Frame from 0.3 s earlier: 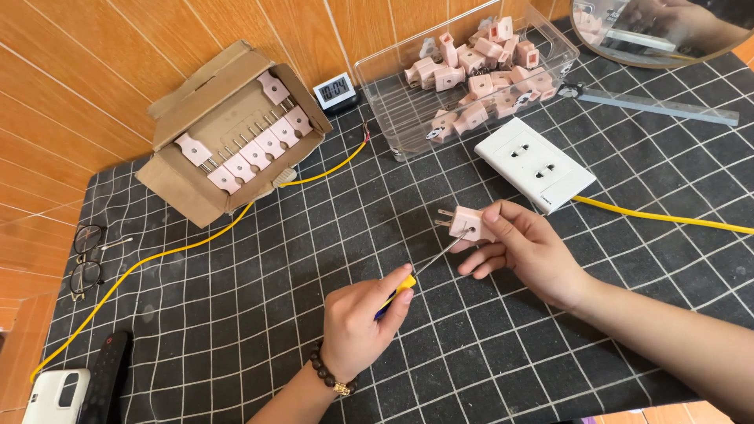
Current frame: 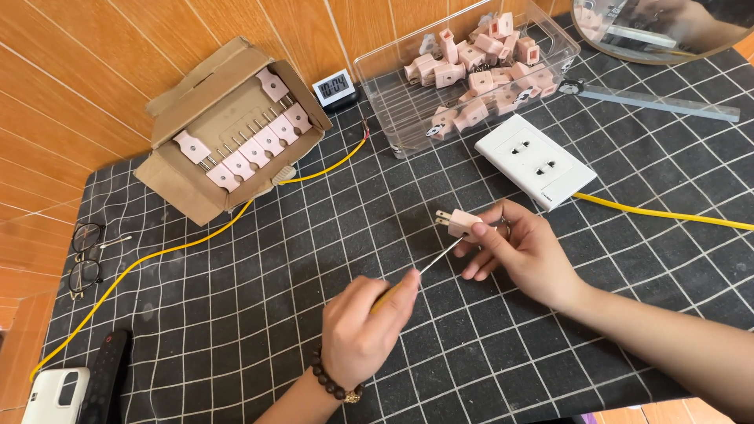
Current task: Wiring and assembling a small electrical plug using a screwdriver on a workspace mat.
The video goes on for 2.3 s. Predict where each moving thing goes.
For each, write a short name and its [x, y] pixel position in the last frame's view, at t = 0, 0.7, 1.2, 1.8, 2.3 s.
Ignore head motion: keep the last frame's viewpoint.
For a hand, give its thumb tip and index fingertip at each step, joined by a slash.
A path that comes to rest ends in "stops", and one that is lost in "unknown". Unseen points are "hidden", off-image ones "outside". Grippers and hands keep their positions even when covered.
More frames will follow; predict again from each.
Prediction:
pink electrical plug: [465, 226] [461, 231] [458, 242] [457, 245] [462, 234]
left hand: [414, 286]/[416, 272] [411, 289]/[420, 279] [413, 296]/[408, 267] [418, 298]/[415, 290] [423, 294]/[407, 277]
right hand: [478, 226]/[473, 232] [471, 233]/[478, 239] [457, 243]/[470, 251] [463, 265]/[467, 255] [466, 245]/[462, 237]

